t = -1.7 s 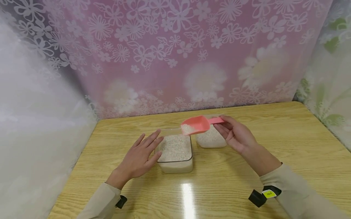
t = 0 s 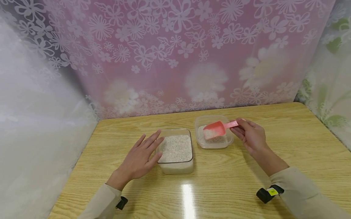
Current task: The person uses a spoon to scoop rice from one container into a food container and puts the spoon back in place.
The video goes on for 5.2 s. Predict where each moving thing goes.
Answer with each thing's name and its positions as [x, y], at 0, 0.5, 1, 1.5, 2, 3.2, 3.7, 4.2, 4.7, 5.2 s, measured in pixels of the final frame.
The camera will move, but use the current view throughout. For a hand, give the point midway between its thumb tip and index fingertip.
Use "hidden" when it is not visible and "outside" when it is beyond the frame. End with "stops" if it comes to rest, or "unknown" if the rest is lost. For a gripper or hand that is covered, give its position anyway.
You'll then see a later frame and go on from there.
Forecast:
pink plastic scoop: [219, 129] [219, 129] [224, 129] [228, 127] [229, 124] [215, 118] [189, 136] [178, 143] [173, 146] [174, 147]
right hand: [239, 120] [240, 119] [244, 118] [248, 116] [246, 114] [241, 110] [211, 122] [197, 131] [193, 135] [191, 135]

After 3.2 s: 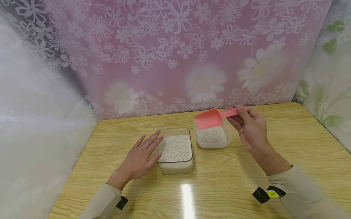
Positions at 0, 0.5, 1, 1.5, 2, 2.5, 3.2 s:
pink plastic scoop: [214, 117] [188, 135] [177, 143] [173, 146] [174, 146] [174, 147] hidden
right hand: [240, 110] [211, 122] [197, 131] [192, 134] stops

